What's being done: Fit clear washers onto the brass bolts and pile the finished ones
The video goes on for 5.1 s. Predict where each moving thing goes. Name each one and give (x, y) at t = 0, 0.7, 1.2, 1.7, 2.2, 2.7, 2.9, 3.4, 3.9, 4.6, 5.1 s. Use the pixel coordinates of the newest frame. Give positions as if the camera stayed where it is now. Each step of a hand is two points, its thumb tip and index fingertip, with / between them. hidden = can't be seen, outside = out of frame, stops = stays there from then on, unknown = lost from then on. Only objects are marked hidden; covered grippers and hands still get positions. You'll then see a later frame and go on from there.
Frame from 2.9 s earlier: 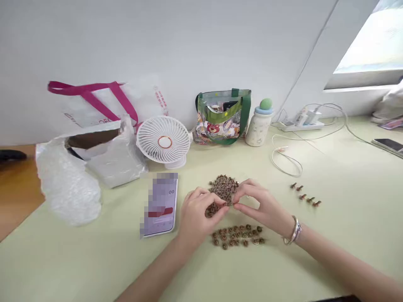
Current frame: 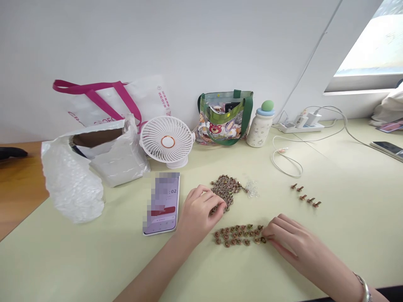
brass bolt: (245, 190) (245, 190) (247, 189) (245, 186) (240, 197) (233, 203) (231, 206) (231, 206) (231, 204) (234, 205) (228, 254)
left hand: (222, 203)/(224, 209) (222, 205)/(224, 211) (222, 204)/(222, 211) (222, 203)/(223, 210) (227, 205)/(229, 206) (229, 208)/(227, 205) (229, 207)/(226, 208) (231, 209)/(225, 208) (227, 208)/(224, 208) (230, 209)/(229, 208) (226, 207)/(229, 209)
right hand: (272, 239)/(267, 245) (246, 190)/(247, 190) (252, 190)/(248, 190) (252, 188)/(245, 187) (241, 198)/(240, 197) (236, 208)/(235, 203) (235, 207)/(234, 207) (239, 205)/(235, 206) (250, 189)/(250, 187) (241, 206)/(239, 206) (231, 253)/(232, 255)

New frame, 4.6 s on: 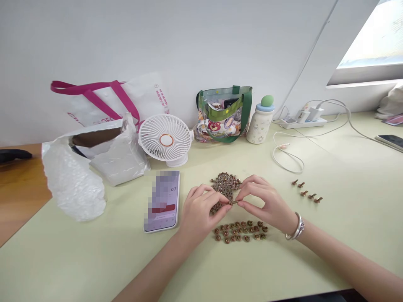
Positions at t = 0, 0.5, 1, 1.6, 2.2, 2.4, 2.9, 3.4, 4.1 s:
brass bolt: (233, 202) (227, 250) (229, 246) stops
brass bolt: hidden hidden hidden (239, 183) (233, 198) (233, 204) stops
right hand: (240, 203)/(237, 202) (230, 249)/(231, 251) (231, 234)/(231, 237) (244, 186)/(241, 183) (238, 199)/(235, 195) (236, 203)/(232, 201) (235, 204)/(234, 205) (235, 204)/(235, 203) (237, 203)/(236, 204)

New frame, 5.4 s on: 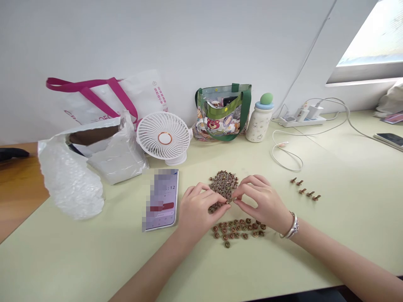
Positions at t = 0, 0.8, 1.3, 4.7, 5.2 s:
brass bolt: (229, 201) (231, 200) (237, 227) (234, 243) (234, 243)
left hand: (228, 204)/(224, 205) (227, 204)/(226, 202) (225, 210)/(230, 213) unknown
right hand: (238, 199)/(235, 200) (238, 203)/(235, 200) (241, 225)/(241, 230) (239, 180)/(237, 179) (241, 181)/(240, 180)

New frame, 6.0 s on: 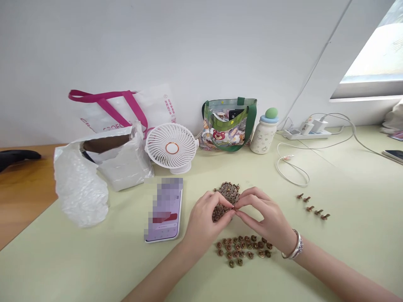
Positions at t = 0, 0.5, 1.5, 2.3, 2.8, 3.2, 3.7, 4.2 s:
brass bolt: (234, 208) (234, 216) (235, 209) (235, 208) (242, 214) (246, 261) stops
right hand: (240, 211)/(236, 210) (235, 219)/(235, 219) (241, 208)/(240, 211) (244, 208)/(241, 207) (248, 213)/(247, 215) (248, 259)/(250, 265) (246, 256)/(246, 258) (244, 200)/(242, 200)

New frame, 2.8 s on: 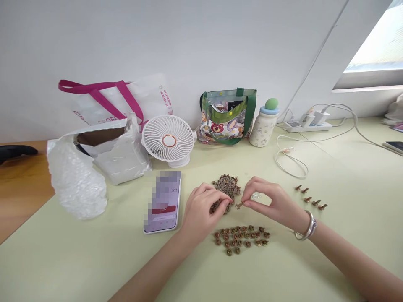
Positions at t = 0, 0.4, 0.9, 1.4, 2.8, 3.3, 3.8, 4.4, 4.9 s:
brass bolt: (239, 206) (243, 249) stops
brass bolt: hidden hidden hidden (237, 192) (232, 202) (234, 203) (232, 202) (235, 203) (242, 213)
right hand: (244, 204)/(244, 206) (244, 248)/(246, 253) (242, 245)/(242, 247) (242, 192)/(239, 193) (238, 205)/(237, 205) (236, 207)/(235, 204) (245, 193)/(245, 191) (241, 204)/(239, 202) (248, 214)/(249, 215)

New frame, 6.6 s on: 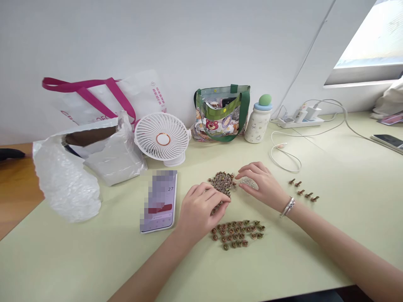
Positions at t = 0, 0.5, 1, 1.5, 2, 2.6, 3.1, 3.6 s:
brass bolt: (234, 184) (236, 182) (232, 199) (232, 203) (230, 206) (230, 203) (231, 203) (233, 205)
left hand: (226, 202)/(229, 204) (224, 200)/(227, 202) (229, 203)/(228, 195) (231, 206)/(229, 203) (231, 208)/(225, 209) stops
right hand: (241, 185)/(238, 182) (239, 185)/(238, 182) (234, 202)/(233, 198) (235, 202)/(234, 201) (232, 207)/(233, 208) (237, 205)/(232, 206) stops

